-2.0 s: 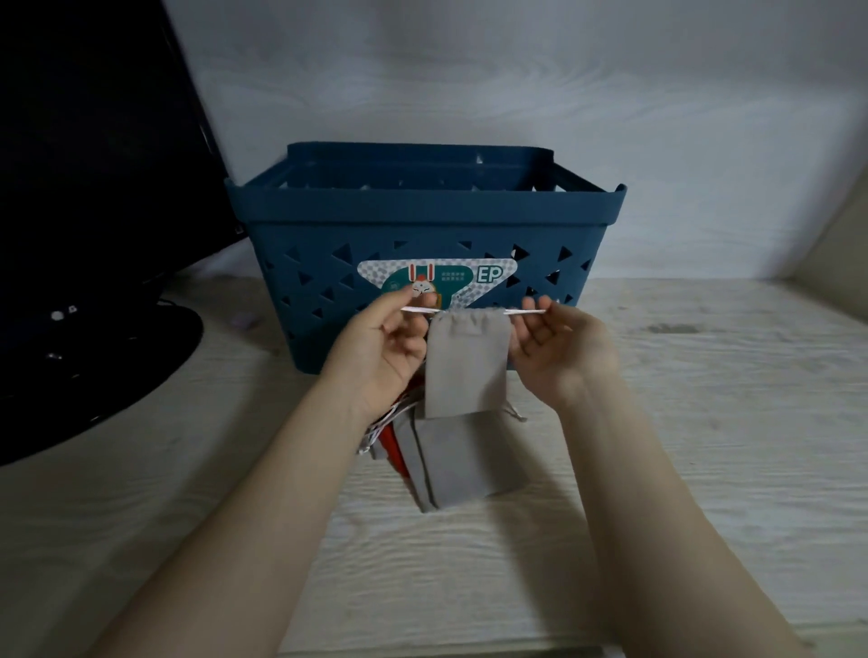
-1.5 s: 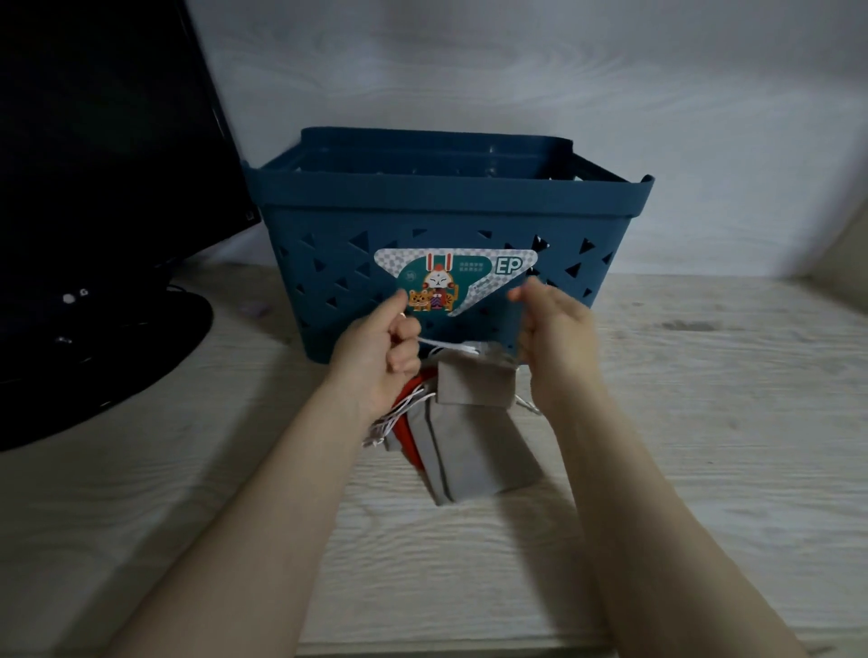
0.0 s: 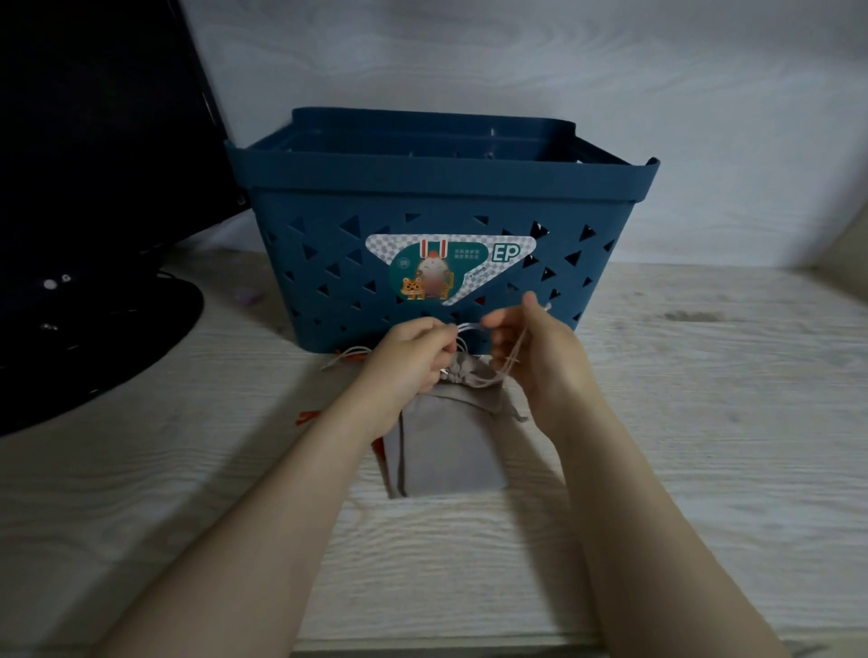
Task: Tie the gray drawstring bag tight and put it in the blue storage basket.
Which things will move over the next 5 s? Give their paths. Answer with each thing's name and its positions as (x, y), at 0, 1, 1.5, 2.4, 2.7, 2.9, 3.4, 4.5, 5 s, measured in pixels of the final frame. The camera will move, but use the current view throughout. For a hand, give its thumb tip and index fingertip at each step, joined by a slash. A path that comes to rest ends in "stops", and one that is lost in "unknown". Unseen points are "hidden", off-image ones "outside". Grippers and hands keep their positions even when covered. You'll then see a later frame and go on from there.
gray drawstring bag: (471, 384) (469, 386) (458, 390) (473, 396) (472, 390) (470, 392) (467, 374) (463, 409) (463, 402)
left hand: (453, 329)/(449, 350) (454, 322)/(447, 360) (458, 334)/(465, 356) (445, 339)/(458, 337) (457, 325)/(470, 309) (461, 324)/(474, 298) (423, 293)/(446, 299) (488, 335)/(478, 331) (465, 317)/(471, 349)
right hand: (520, 295)/(480, 327) (460, 334)/(467, 360) (458, 364)/(457, 385) (458, 351)/(461, 359) (471, 336)/(446, 340) (477, 321)/(450, 326) (541, 309)/(532, 316) (478, 313)/(474, 335) (533, 284)/(496, 305)

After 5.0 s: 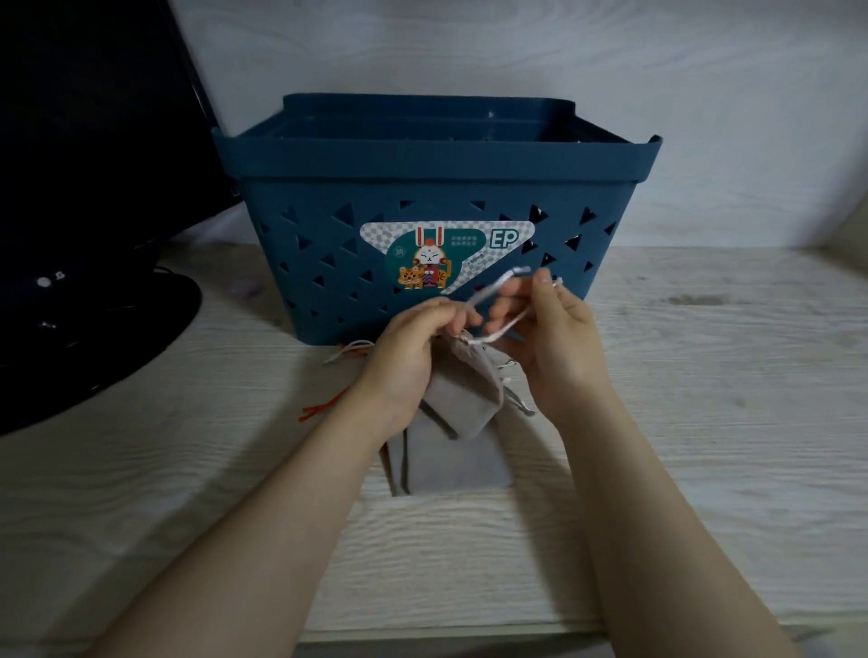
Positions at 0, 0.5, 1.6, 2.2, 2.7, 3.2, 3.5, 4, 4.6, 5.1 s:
gray drawstring bag: (462, 391) (452, 371) (463, 387) (467, 385) (463, 369) (454, 361) (452, 360) (443, 352) (483, 129) hidden
left hand: (463, 305)/(469, 337) (405, 291)/(443, 322) (449, 317)/(454, 340) (448, 324)/(448, 322) (461, 312)/(468, 305) (454, 309)/(458, 323) (439, 318)/(449, 322) (448, 300)/(452, 311) (456, 85)/(468, 66) (462, 86)/(464, 106)
right hand: (532, 269)/(494, 292) (497, 289)/(509, 332) (451, 337)/(449, 319) (467, 321)/(465, 323) (469, 314)/(456, 328) (466, 324)/(462, 317) (449, 323)/(452, 324) (452, 313)/(442, 307) (562, 45)/(559, 31) (525, 100)/(506, 112)

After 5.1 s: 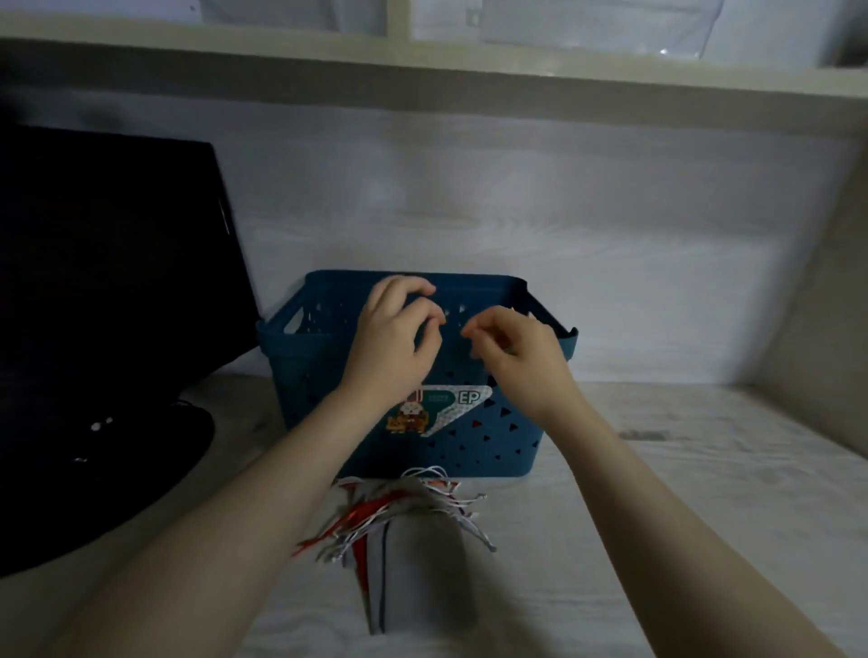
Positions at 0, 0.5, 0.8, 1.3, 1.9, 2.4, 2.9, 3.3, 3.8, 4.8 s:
gray drawstring bag: (429, 573) (430, 576) (428, 581) (458, 508) (443, 514) (454, 515) (435, 527) (442, 533) stops
left hand: (433, 313)/(435, 319) (424, 527)/(416, 512) (413, 526)/(406, 515) (426, 455)/(418, 464) (395, 435)/(396, 451) (389, 433)/(376, 464) (417, 446)/(415, 487) (450, 489)/(448, 483) (426, 468)/(422, 491) (435, 476)/(431, 512)
right hand: (474, 325)/(461, 331) (422, 531)/(418, 513) (433, 532)/(435, 520) (467, 452)/(462, 447) (503, 437)/(504, 475) (545, 432)/(536, 454) (421, 494)/(430, 519) (448, 465)/(437, 475) (461, 460)/(456, 483) (443, 488)/(444, 503)

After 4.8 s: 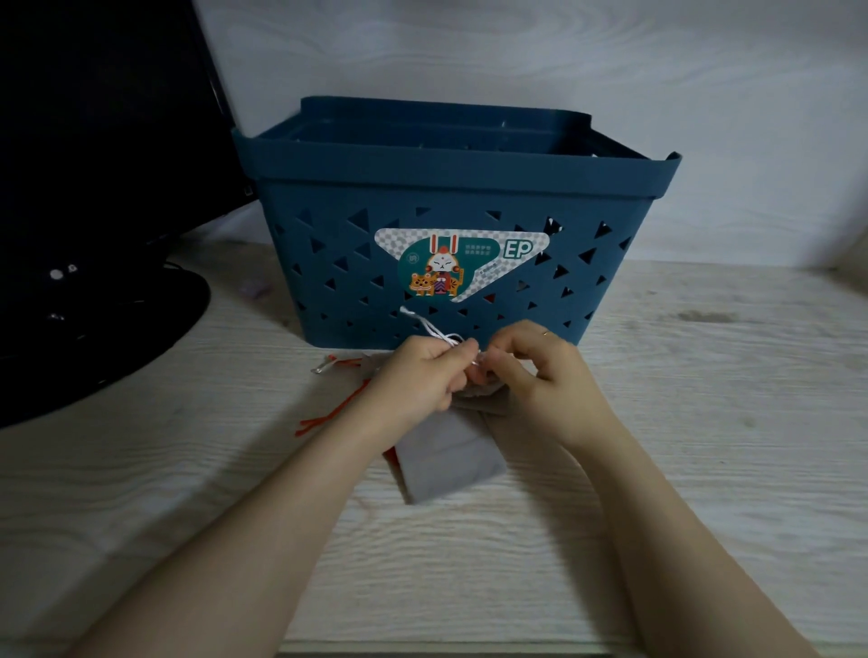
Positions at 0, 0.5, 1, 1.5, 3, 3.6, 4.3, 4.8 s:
gray drawstring bag: (484, 392) (477, 396) (478, 400) (469, 409) (486, 405) (496, 394) (500, 426) (490, 415)
left hand: (471, 339)/(466, 378) (468, 339)/(482, 344) (465, 345)/(475, 344) (479, 342)/(489, 334) (474, 319)/(479, 338) (482, 351)/(491, 340) (495, 362)/(484, 395) (468, 337)/(463, 372)
right hand: (482, 351)/(484, 367) (481, 349)/(488, 354) (482, 356)/(469, 349) (481, 346)/(478, 359) (463, 355)/(462, 377) (499, 325)/(487, 344) (502, 323)/(496, 360) (478, 351)/(465, 358)

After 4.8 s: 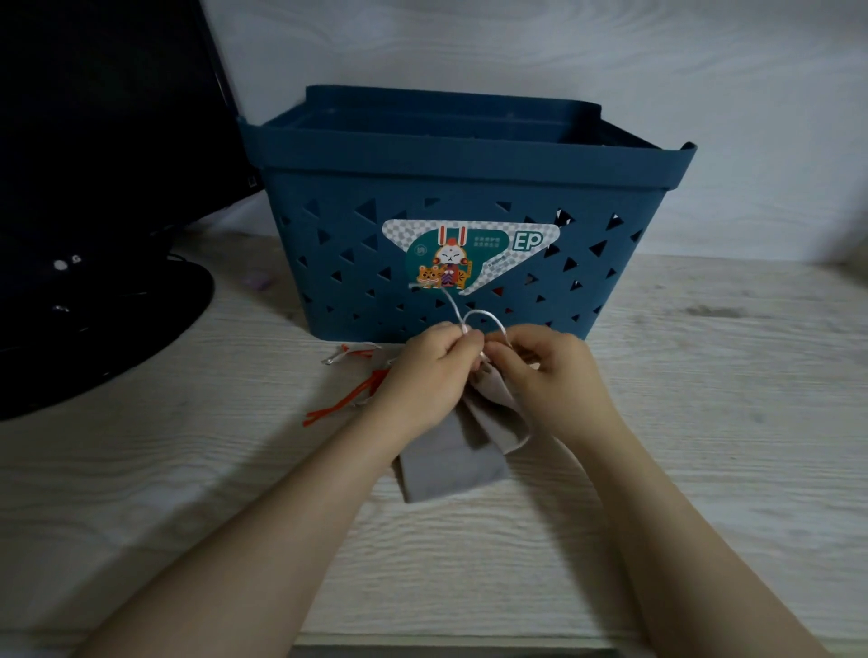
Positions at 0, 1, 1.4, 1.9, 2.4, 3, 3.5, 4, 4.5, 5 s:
gray drawstring bag: (498, 410) (517, 399) (516, 396) (487, 400) (485, 399) (513, 390) (529, 398) (504, 381) (556, 158) hidden
left hand: (476, 330)/(471, 365) (494, 356)/(502, 348) (491, 343)/(487, 339) (496, 335)/(493, 332) (492, 329)/(485, 322) (472, 330)/(472, 350) (481, 308)/(475, 342) (481, 289)/(491, 325) (542, 137)/(582, 129) (512, 101)/(519, 74)
right hand: (486, 344)/(473, 352) (498, 341)/(488, 342) (492, 343)/(481, 345) (493, 340)/(482, 340) (489, 336)/(481, 342) (520, 328)/(519, 344) (510, 309)/(504, 355) (513, 291)/(530, 326) (616, 74)/(574, 121) (556, 75)/(532, 84)

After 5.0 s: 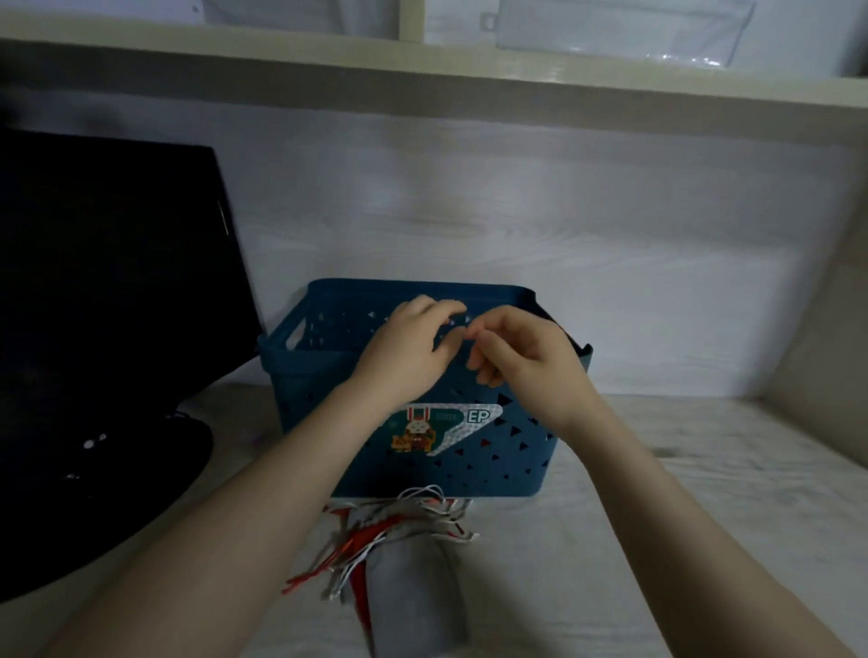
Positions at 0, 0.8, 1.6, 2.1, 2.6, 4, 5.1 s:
gray drawstring bag: (415, 597) (413, 599) (470, 527) (428, 540) (440, 532) (440, 547) (440, 547)
left hand: (457, 326)/(463, 304) (394, 525)/(417, 524) (428, 475)/(416, 490) (387, 450)/(377, 480) (376, 444)/(366, 483) (430, 479)/(425, 508) (436, 485)/(442, 523)
right hand: (480, 329)/(463, 338) (421, 555)/(411, 524) (477, 461)/(473, 456) (481, 492)/(487, 515) (526, 452)/(527, 490) (472, 477)/(469, 499) (451, 504)/(447, 525)

